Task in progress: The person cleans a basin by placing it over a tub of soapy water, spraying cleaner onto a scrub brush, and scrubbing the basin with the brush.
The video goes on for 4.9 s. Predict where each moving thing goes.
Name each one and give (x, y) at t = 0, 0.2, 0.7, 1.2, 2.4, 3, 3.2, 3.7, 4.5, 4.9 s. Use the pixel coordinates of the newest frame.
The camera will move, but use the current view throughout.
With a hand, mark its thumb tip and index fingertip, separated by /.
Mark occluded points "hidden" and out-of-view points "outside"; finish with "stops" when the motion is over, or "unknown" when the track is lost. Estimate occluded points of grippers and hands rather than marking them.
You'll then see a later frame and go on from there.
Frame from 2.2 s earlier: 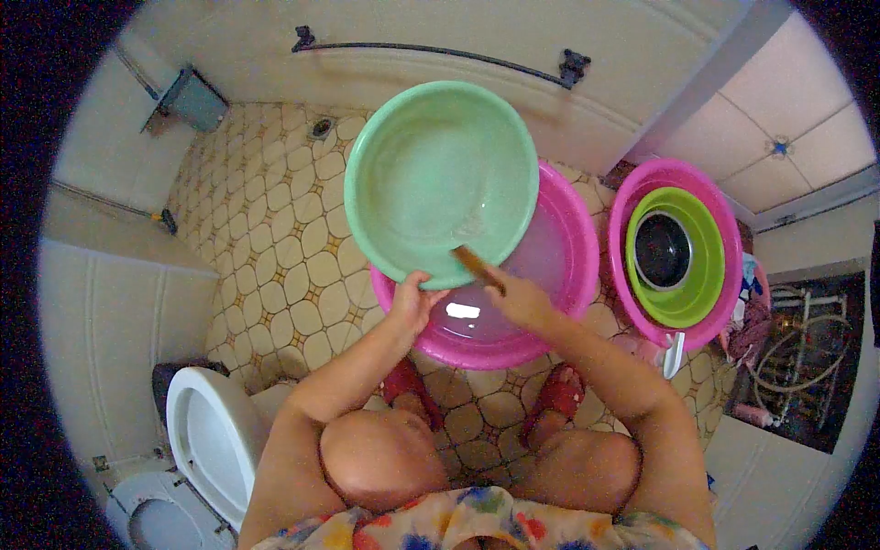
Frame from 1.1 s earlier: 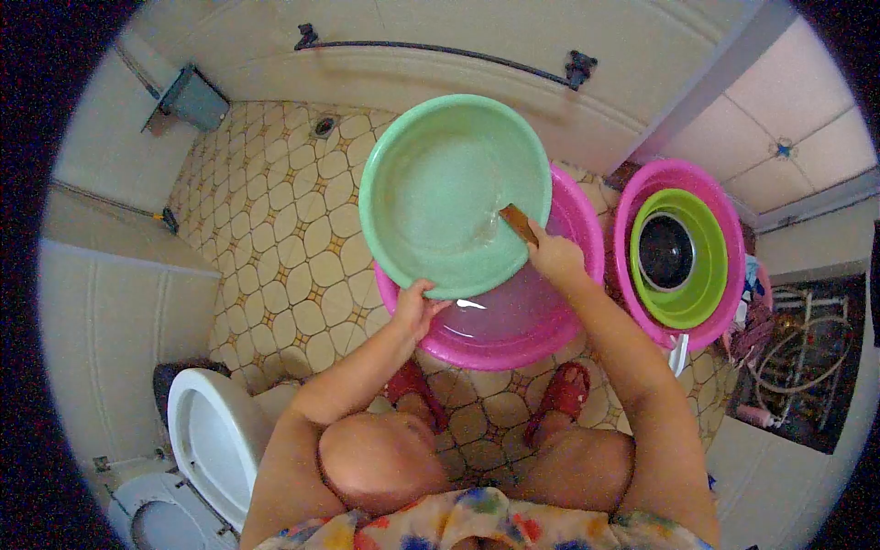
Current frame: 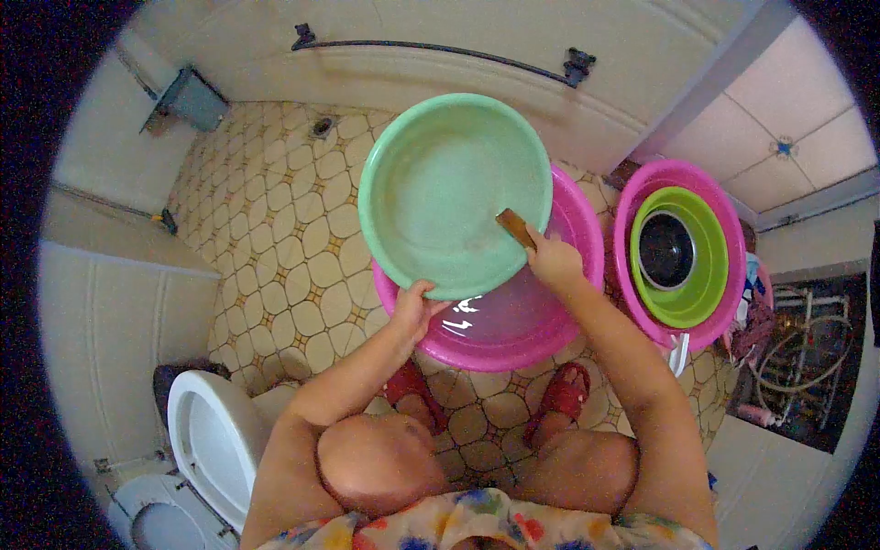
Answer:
mint green plastic basin: (455, 197) (466, 203) (454, 195) (452, 203) (462, 215) (435, 188) (437, 189) (436, 190) (444, 197) (444, 194)
wooden scrub brush: (520, 232) (511, 247) (448, 245) (467, 170) (426, 205) (453, 161) (404, 182) (428, 162) (418, 180) (414, 181)
left hand: (431, 282)/(431, 268) (428, 280)/(431, 272) (396, 257)/(399, 251) (386, 247)/(386, 231) (389, 256)/(386, 240) (370, 233)/(367, 217) (371, 236)/(368, 218) (371, 236)/(367, 217) (377, 245)/(373, 224) (377, 245)/(373, 223)
right hand: (534, 252)/(533, 232) (528, 255)/(517, 238) (470, 251)/(451, 236) (476, 191)/(480, 168) (437, 228)/(441, 200) (448, 184)/(465, 160) (407, 201)/(413, 176) (429, 184)/(438, 161) (430, 200)/(434, 173) (421, 200)/(428, 176)

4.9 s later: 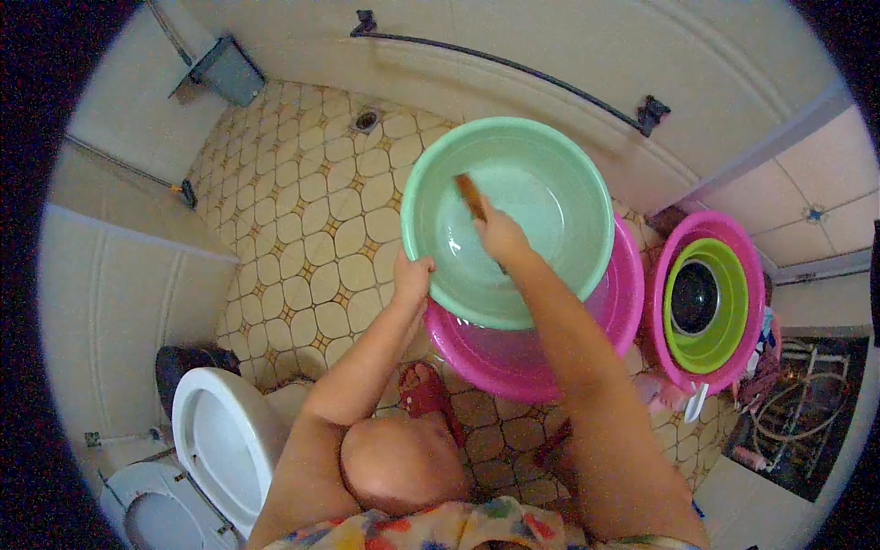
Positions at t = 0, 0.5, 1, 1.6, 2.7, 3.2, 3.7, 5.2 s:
mint green plastic basin: (507, 221) (509, 225) (509, 231) (510, 230) (509, 232) (507, 233) (509, 264) (510, 231)
wooden scrub brush: (473, 201) (517, 189) (474, 254) (472, 215) (500, 216) (481, 245) (578, 209) (486, 200)
right hand: (480, 222)/(488, 196) (519, 213)/(531, 186) (499, 264)/(481, 243) (490, 238)/(484, 209) (507, 240)/(511, 211) (498, 268)/(494, 237) (600, 230)/(601, 207) (494, 227)/(489, 206)

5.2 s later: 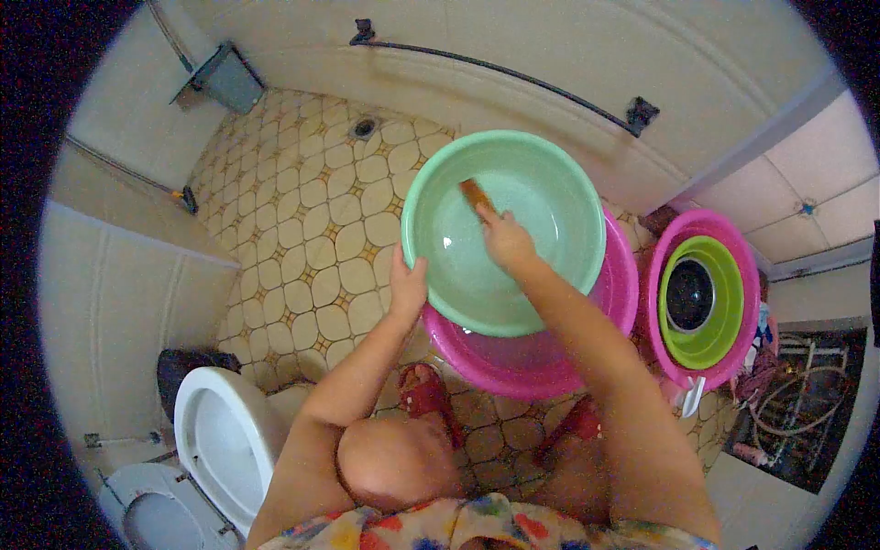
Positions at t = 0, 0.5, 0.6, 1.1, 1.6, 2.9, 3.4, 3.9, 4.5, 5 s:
mint green plastic basin: (503, 232) (506, 235) (506, 234) (506, 236) (506, 240) (520, 236) (505, 205) (507, 204) (523, 221) (492, 198)
wooden scrub brush: (480, 203) (498, 200) (480, 208) (494, 200) (491, 204) (539, 215) (520, 264) (509, 268) (503, 262) (507, 272)
left hand: (422, 260)/(410, 237) (428, 263)/(415, 238) (428, 261)/(414, 236) (426, 261)/(418, 241) (425, 263)/(415, 242) (453, 286)/(460, 288) (469, 289)/(458, 270) (462, 289)/(459, 272) (462, 289)/(460, 279) (451, 288)/(452, 276)
right hand: (488, 229)/(483, 209) (497, 226)/(499, 205) (485, 232)/(484, 211) (501, 226)/(501, 207) (499, 228)/(497, 208) (549, 236)/(549, 212) (525, 282)/(528, 268) (531, 278)/(517, 254) (525, 270)/(506, 253) (517, 285)/(510, 271)

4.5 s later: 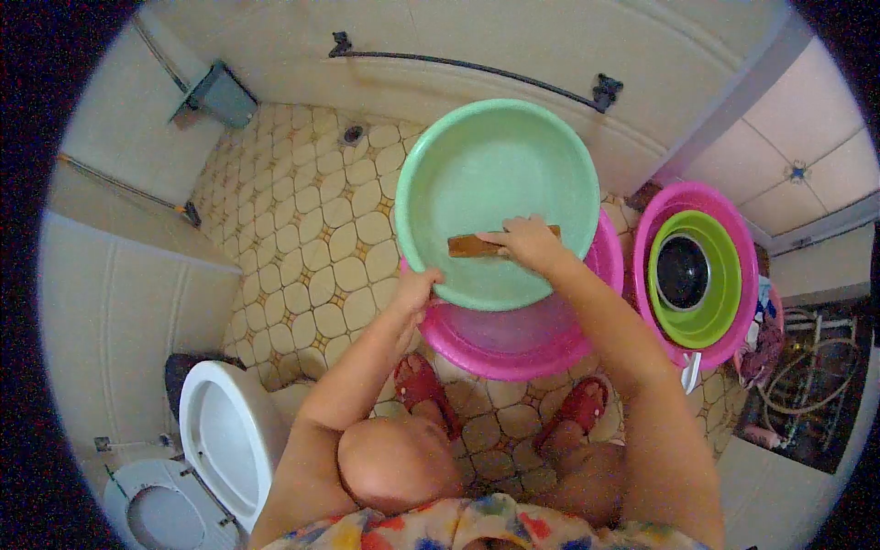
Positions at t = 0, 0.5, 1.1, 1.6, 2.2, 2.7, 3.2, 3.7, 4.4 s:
mint green plastic basin: (496, 203) (467, 185) (469, 185) (461, 183) (450, 164) (453, 171) (463, 185) (473, 185) (488, 205)
wooden scrub brush: (480, 245) (484, 254) (515, 256) (532, 252) (551, 252) (529, 239) (524, 240) (468, 264) (493, 264)
left hand: (440, 273)/(441, 265) (432, 273)/(435, 264) (435, 274)/(431, 263) (427, 271)/(421, 257) (433, 252)/(422, 235) (452, 257)/(442, 246) (444, 266)/(448, 264) (450, 278)/(450, 267) (449, 279)/(449, 273)
right hand: (502, 251)/(482, 236) (494, 265)/(488, 253) (521, 274)/(524, 250) (540, 272)/(544, 255) (554, 266)/(555, 246) (524, 257)/(529, 232) (521, 260)/(526, 232) (479, 279)/(471, 256) (509, 276)/(500, 265)

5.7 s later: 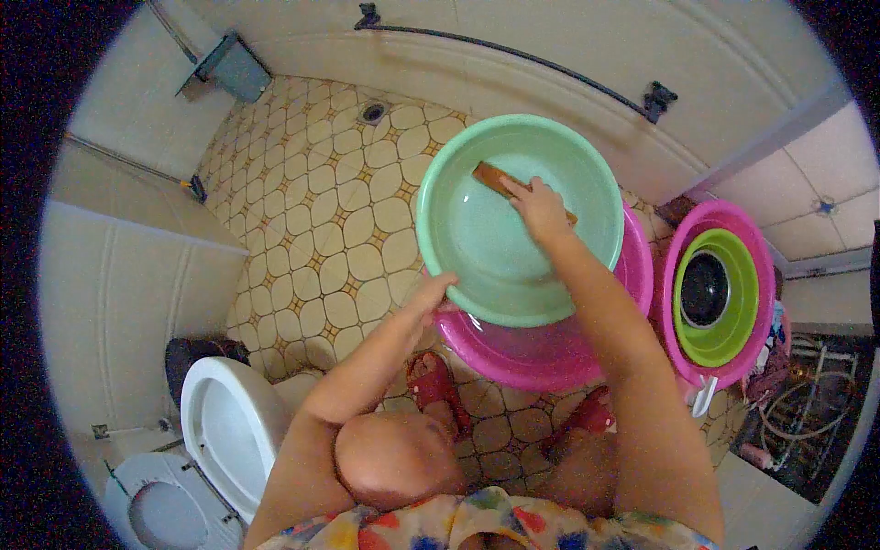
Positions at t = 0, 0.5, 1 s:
wooden scrub brush: (503, 183) (472, 231) (470, 227)
left hand: (454, 282)/(452, 271) (428, 249)/(414, 223) (429, 250)/(416, 227)
right hand: (516, 202)/(505, 179) (491, 245)/(473, 226) (487, 240)/(467, 228)

